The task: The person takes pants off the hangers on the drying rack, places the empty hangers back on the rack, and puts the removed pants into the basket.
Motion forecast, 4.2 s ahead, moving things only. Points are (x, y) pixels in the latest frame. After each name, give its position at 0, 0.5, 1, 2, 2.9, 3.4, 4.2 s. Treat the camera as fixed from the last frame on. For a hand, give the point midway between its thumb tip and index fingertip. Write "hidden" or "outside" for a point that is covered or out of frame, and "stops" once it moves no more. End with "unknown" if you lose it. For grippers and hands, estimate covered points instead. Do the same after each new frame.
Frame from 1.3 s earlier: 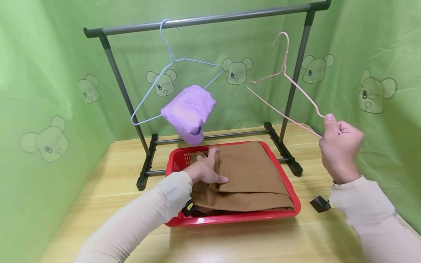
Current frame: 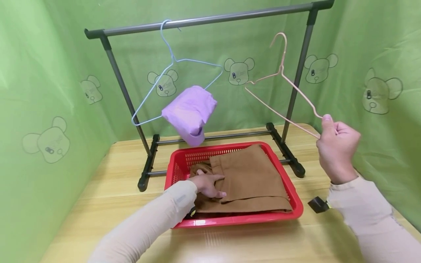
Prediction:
pink hanger: (286, 96) (283, 94) (284, 93) (283, 93) (281, 92) (282, 87) (285, 73)
left hand: (235, 185) (232, 184) (231, 183) (224, 176) (222, 174) (211, 167) (190, 159)
right hand: (332, 126) (328, 125) (331, 124) (328, 122) (325, 121) (326, 117) (330, 106)

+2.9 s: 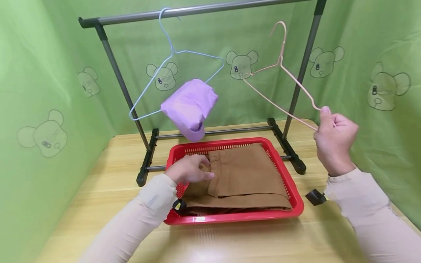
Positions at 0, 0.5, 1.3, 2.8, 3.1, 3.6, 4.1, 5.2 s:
pink hanger: (284, 87) (286, 82) (289, 67) (284, 63) stops
left hand: (222, 170) (211, 163) (189, 155) (184, 163) stops
right hand: (329, 118) (330, 113) (335, 102) (327, 94) (321, 97) (320, 98) (332, 107) (303, 148)

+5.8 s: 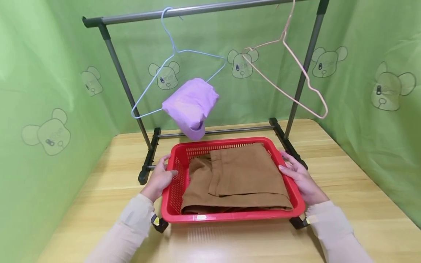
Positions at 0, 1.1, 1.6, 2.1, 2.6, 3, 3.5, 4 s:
left hand: (185, 162) (153, 122) (154, 105) (166, 104) (165, 103) (163, 102) stops

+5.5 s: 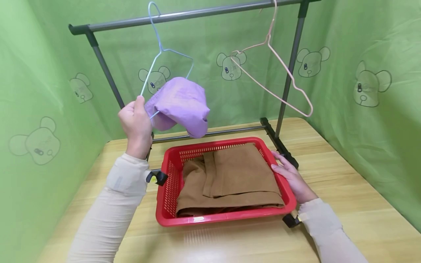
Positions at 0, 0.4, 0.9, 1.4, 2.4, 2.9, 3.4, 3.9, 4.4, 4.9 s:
blue hanger: (162, 69) (159, 67) (159, 66) (159, 70) (161, 79) (160, 82) (160, 83) (163, 83) (163, 82) (166, 82)
purple pants: (180, 105) (178, 103) (179, 103) (178, 106) (178, 116) (176, 118) (177, 119) (179, 120) (180, 119) (182, 119)
left hand: (153, 105) (150, 106) (150, 106) (148, 111) (150, 118) (149, 120) (149, 120) (151, 121) stops

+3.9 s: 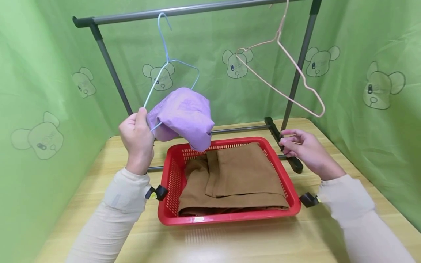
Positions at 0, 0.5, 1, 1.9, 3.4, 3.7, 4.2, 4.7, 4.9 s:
blue hanger: (168, 80) (169, 79) (172, 79) (176, 80) (185, 82) (188, 83) (188, 82) (185, 81) (184, 81)
purple pants: (184, 118) (184, 117) (187, 117) (189, 118) (196, 120) (199, 121) (199, 118) (197, 116) (196, 116)
left hand: (155, 118) (156, 118) (158, 118) (161, 118) (169, 121) stops
right hand: (289, 137) (276, 130) (265, 125) (244, 124) (220, 120) (218, 124) (223, 123) (220, 121) (218, 121)

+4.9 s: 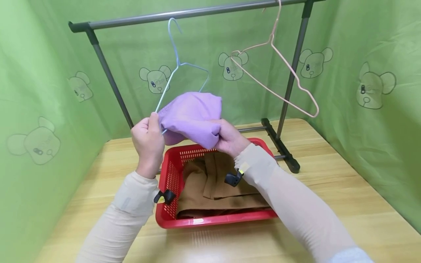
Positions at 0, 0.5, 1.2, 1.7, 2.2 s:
right hand: (214, 123) (212, 118) (217, 114) (220, 113) (218, 109)

